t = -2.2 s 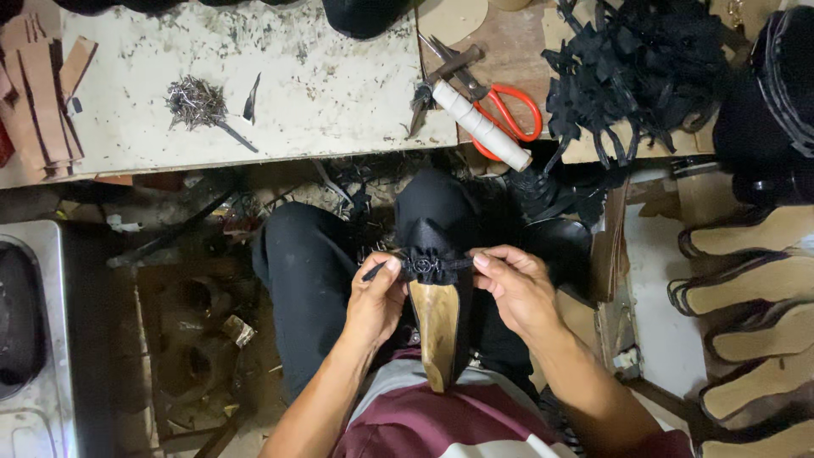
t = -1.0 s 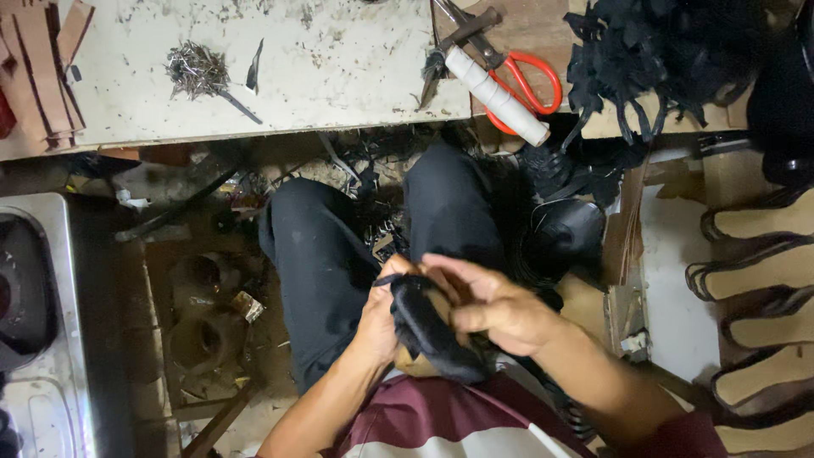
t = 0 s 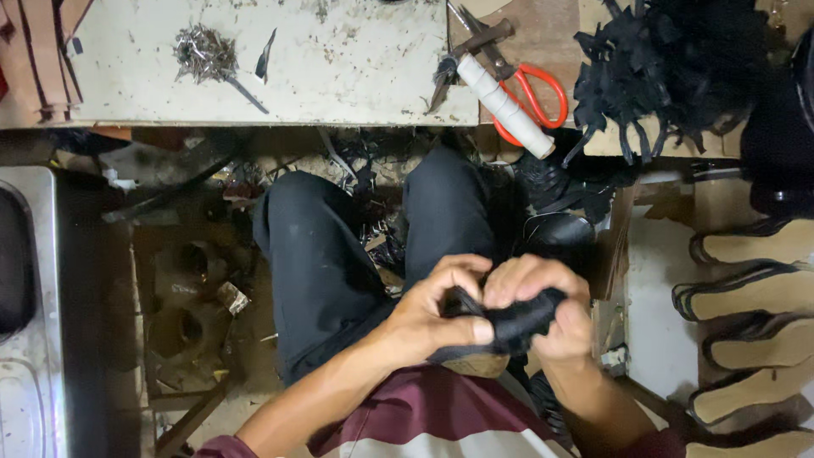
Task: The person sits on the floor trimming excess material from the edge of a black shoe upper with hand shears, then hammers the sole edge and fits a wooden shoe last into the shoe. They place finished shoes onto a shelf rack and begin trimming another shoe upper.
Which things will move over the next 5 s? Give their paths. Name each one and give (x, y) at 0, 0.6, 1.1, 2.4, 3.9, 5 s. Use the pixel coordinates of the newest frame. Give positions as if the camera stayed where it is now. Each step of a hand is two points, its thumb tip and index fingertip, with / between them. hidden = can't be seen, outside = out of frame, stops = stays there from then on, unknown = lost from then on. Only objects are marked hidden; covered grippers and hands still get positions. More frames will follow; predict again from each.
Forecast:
black shoe with ornament on a wooden last: (499, 326) (477, 362) (443, 248) (376, 225) stops
hammer pliers with white wrapped handle: (492, 94) (492, 94) (482, 84) (469, 249) (482, 230) (459, 190)
pink strip: hidden hidden hidden hidden outside (372, 226)
left hand: (484, 330)/(479, 294) (466, 356)/(482, 321) (425, 301)/(415, 207) (245, 147)/(225, 127) outside (291, 247)/(293, 215)
right hand: (568, 307)/(519, 296) (549, 377)/(491, 340) (485, 134)/(503, 96) (448, 276)/(464, 252) (450, 269)/(468, 234) (424, 221)/(439, 195)

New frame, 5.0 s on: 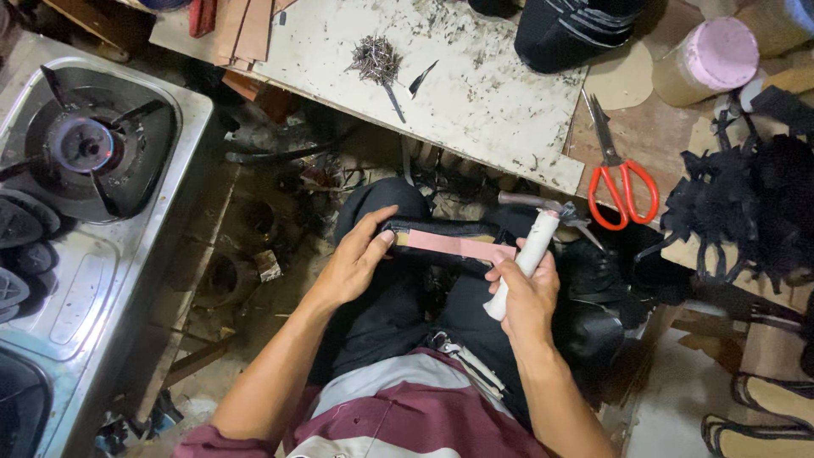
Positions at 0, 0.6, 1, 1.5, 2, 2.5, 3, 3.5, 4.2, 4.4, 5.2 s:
black shoe with ornament on a wooden last: (448, 244) (450, 246) (457, 244) (456, 247) (454, 247) (456, 245) (461, 251) (453, 267) (467, 298) (471, 316) outside
hammer pliers with white wrapped handle: (534, 244) (528, 246) (523, 341) (530, 288) (559, 318) (480, 294) (468, 290) (566, 324) (534, 151) (530, 149) (542, 161)
pink strip: (455, 246) (457, 247) (459, 244) (456, 244) (456, 247) (456, 244) (465, 251) (460, 284) hidden hidden hidden
left hand: (387, 236)/(393, 210) (412, 236)/(403, 213) (415, 235)/(406, 216) (414, 236)/(406, 215) (413, 238)/(403, 217) (412, 237)/(405, 216) (407, 237)/(406, 217) (416, 286)/(406, 254) (425, 334)/(412, 307) (423, 356)/(445, 312) (555, 25)/outside
right hand: (500, 259)/(520, 242) (500, 257)/(518, 244) (494, 310)/(498, 300) (520, 315)/(529, 296) (525, 313)/(538, 300) (478, 306)/(488, 287) (466, 320)/(473, 300) (543, 331)/(555, 314) (535, 185)/(552, 152) (537, 177)/(548, 141) (481, 306)/(485, 290)

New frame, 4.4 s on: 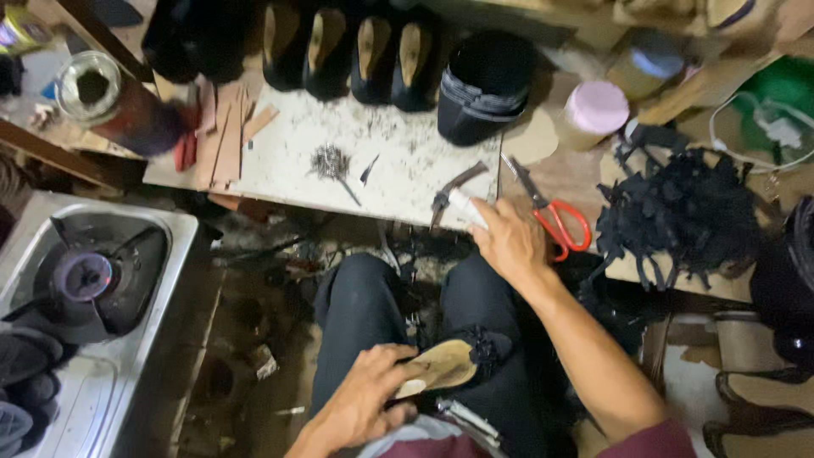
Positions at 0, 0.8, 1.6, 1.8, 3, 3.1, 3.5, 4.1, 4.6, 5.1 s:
black shoe with ornament on a wooden last: (445, 364) (420, 33) outside outside outside outside outside outside outside hidden
bare wooden shoe last: hidden outside outside outside (428, 252) (378, 264) (133, 278) outside (181, 289) (390, 319)
left hand: (407, 412)/(419, 365) (415, 135)/(387, 49) outside outside (404, 315)/(384, 267) (366, 337)/(342, 291) (357, 354)/(351, 331) (333, 360)/(331, 343) (411, 394)/(404, 393) (433, 420)/(425, 400)
right hand: (474, 229)/(474, 200) (460, 355)/(461, 338) (464, 351)/(462, 336) (464, 350)/(461, 337) (435, 296)/(438, 275) (399, 295)/(400, 275) (177, 280)/(179, 256) outside (210, 286)/(201, 266) (439, 329)/(427, 301)

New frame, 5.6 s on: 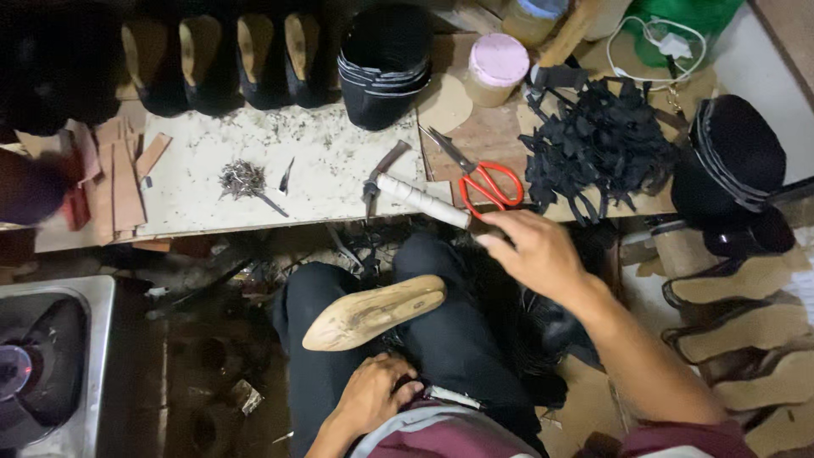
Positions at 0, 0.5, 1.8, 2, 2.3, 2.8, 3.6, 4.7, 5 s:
left hand: (418, 388)/(411, 379) (371, 344)/(357, 290) (341, 336)/(320, 306) (340, 337)/(320, 307) (341, 337)/(320, 305) (336, 339)/(315, 309) (334, 340)/(313, 310) (317, 324)/(296, 299) (308, 319)/(295, 299)
right hand: (480, 243)/(484, 219) (408, 161)/(411, 142) outside outside outside outside outside (319, 55)/(328, 52) (319, 56)/(334, 55)

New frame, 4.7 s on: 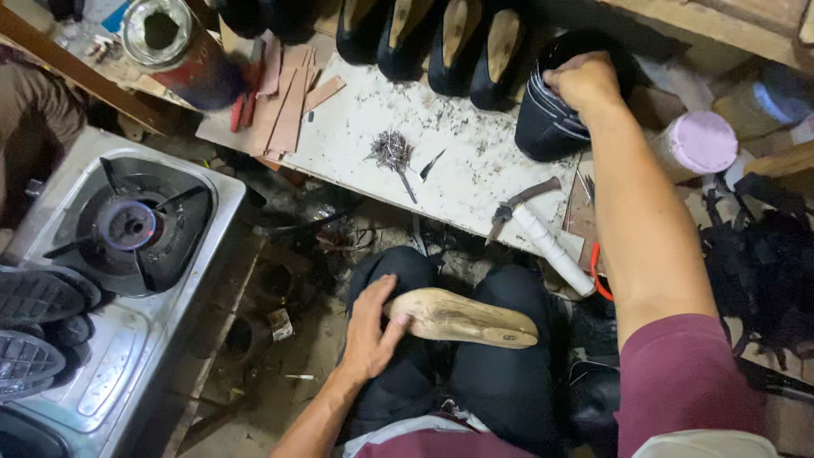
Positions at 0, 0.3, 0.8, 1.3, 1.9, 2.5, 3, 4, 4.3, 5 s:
bare wooden shoe last: (460, 318) (461, 319) (457, 323) (485, 356) stops
thick stack of black shoe uppers: (566, 102) (566, 100) (563, 109) (581, 122) (546, 152) (521, 175) (517, 193) (510, 192) (500, 192) (306, 188)
thin stack of black shoe uppers: hidden hidden hidden hidden hidden hidden hidden hidden (542, 166) (572, 130)
left hand: (403, 317)/(393, 284) (398, 309)/(392, 283) (395, 309)/(392, 285) (468, 287)/(468, 256) (491, 268)/(488, 261) (467, 273)/(466, 261) (459, 277)/(457, 267) (463, 279)/(460, 248) (465, 277)/(461, 256) (330, 302)/(330, 285)
right hand: (530, 69)/(539, 69) (530, 70)/(541, 73) (562, 105)/(563, 96) (596, 170)/(598, 152) (548, 225)/(551, 217) (531, 242)/(529, 230) (517, 255)/(512, 252) (496, 259)/(494, 249) (518, 247)/(522, 245) (597, 205)/(588, 181)

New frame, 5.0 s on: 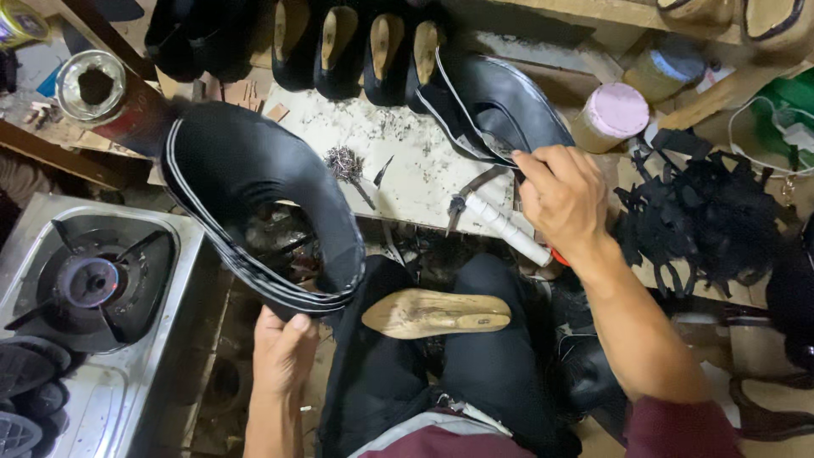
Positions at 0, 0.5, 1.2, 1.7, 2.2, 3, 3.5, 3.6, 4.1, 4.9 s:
thick stack of black shoe uppers: (261, 210) (364, 191) (544, 60) (548, 68) stops
thin stack of black shoe uppers: (493, 114) (484, 140) (484, 140) (485, 139) (467, 153) (498, 120) (467, 137) (452, 159) stops
single black shoe upper with pale edge: hidden hidden hidden hidden (476, 144) (371, 159) (295, 156) (318, 149) (450, 79) (468, 129)
left hand: (303, 315)/(302, 301) (386, 298)/(381, 255) (387, 323)/(391, 296) (408, 303)/(414, 279) (449, 262)/(434, 235) (370, 269)/(364, 255) (315, 274)/(301, 251) (332, 266)/(321, 243) (344, 277)/(324, 231) outside
right hand: (528, 177)/(515, 157) (408, 295)/(415, 237) (547, 100)/(554, 64) (488, 171)/(489, 161) (503, 195)/(483, 182) (481, 145)/(484, 124) (443, 166)/(457, 120) (432, 179)/(445, 131) (463, 156)/(452, 131) (414, 215)/(408, 188)

